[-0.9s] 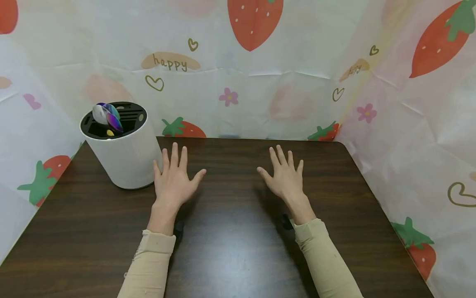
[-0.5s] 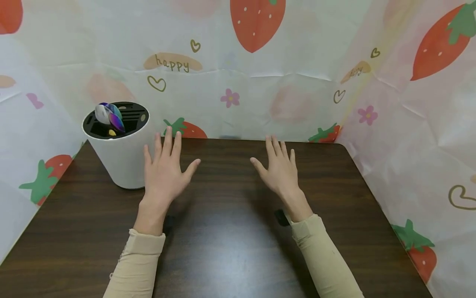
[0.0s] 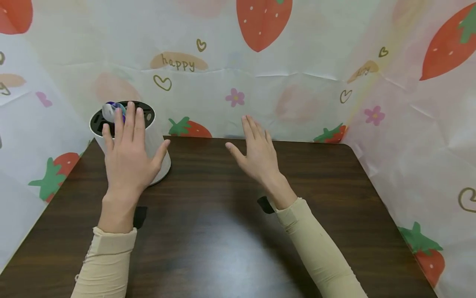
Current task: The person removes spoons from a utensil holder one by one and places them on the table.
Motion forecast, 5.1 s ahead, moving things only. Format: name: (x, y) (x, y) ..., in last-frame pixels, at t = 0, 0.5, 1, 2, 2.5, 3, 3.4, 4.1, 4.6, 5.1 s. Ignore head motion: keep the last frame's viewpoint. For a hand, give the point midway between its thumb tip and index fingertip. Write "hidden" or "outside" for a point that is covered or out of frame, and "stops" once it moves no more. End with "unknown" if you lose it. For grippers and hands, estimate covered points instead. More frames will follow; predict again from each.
white utensil holder with black top: (149, 142) (149, 142) (149, 142) (133, 146) (162, 151) (198, 157) (217, 159) stops
iridescent spoon with thin blue handle: (124, 122) (124, 122) (124, 122) (132, 125) (164, 131) (205, 138) (228, 139) stops
silver spoon with dark patterned handle: (109, 112) (109, 112) (109, 112) (118, 115) (149, 122) (190, 128) (213, 130) stops
iridescent spoon with ornate handle: (121, 110) (121, 110) (121, 110) (129, 112) (159, 119) (199, 123) (220, 125) stops
left hand: (158, 126) (113, 125) (110, 128) (119, 129) (146, 135) (184, 141) (203, 143) (206, 144) (209, 146) unknown
right hand: (232, 131) (184, 122) (159, 123) (158, 127) (183, 133) (217, 138) (236, 140) (232, 138) (225, 137) (226, 136)

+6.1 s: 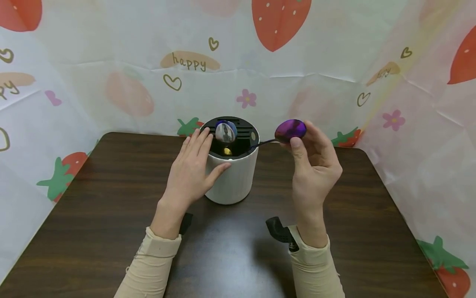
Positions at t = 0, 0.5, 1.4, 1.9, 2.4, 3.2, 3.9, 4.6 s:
iridescent spoon with thin blue handle: (280, 137) (307, 140) (284, 162) (271, 178) (266, 192) (262, 200) stops
right hand: (291, 131) (330, 132) (299, 132) (277, 146) (270, 159) (264, 170) (266, 171) (275, 152)

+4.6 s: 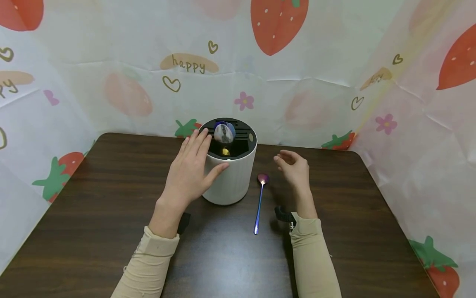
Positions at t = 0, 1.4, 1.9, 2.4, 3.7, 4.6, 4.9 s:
silver spoon with dark patterned handle: (223, 134) (223, 134) (222, 133) (225, 131) (260, 110) (306, 142) (300, 166)
right hand: (272, 154) (224, 135) (224, 135) (227, 131) (268, 106) (327, 120) (313, 137)

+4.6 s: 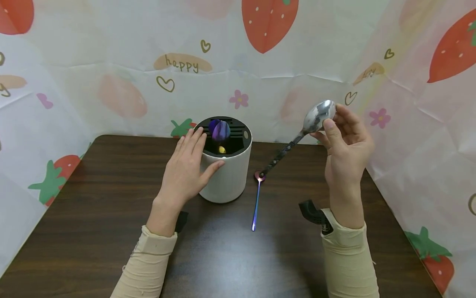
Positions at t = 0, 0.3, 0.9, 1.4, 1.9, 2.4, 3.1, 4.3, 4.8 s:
silver spoon with dark patterned handle: (299, 137) (294, 162) (279, 184) (274, 189) (271, 193) (270, 196) stops
right hand: (319, 116) (306, 133) (285, 152) (278, 159) (273, 163) (272, 166) (275, 169) (262, 132) (232, 128)

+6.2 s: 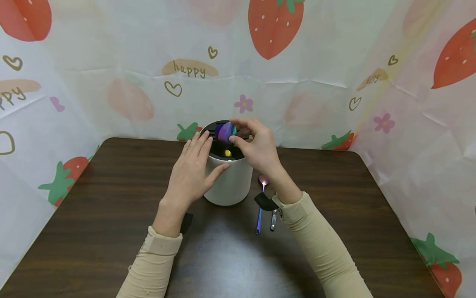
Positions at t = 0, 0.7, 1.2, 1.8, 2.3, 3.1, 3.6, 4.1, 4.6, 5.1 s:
iridescent spoon with ornate handle: (228, 132) (235, 128) (246, 124) (263, 123) (286, 124) (310, 153) (302, 181) (297, 195) (295, 198) (293, 201)
right hand: (228, 132) (238, 125) (251, 120) (273, 115) (307, 113) (328, 133) (309, 151) (298, 160) (293, 167) (291, 171)

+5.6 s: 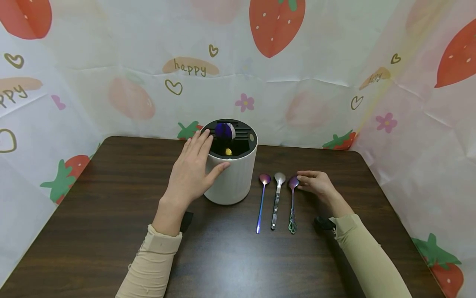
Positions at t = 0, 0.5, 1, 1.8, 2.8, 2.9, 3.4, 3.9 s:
right hand: (291, 174) (293, 176) (297, 172) (275, 141) (226, 132) (225, 132) (223, 133) (229, 130)

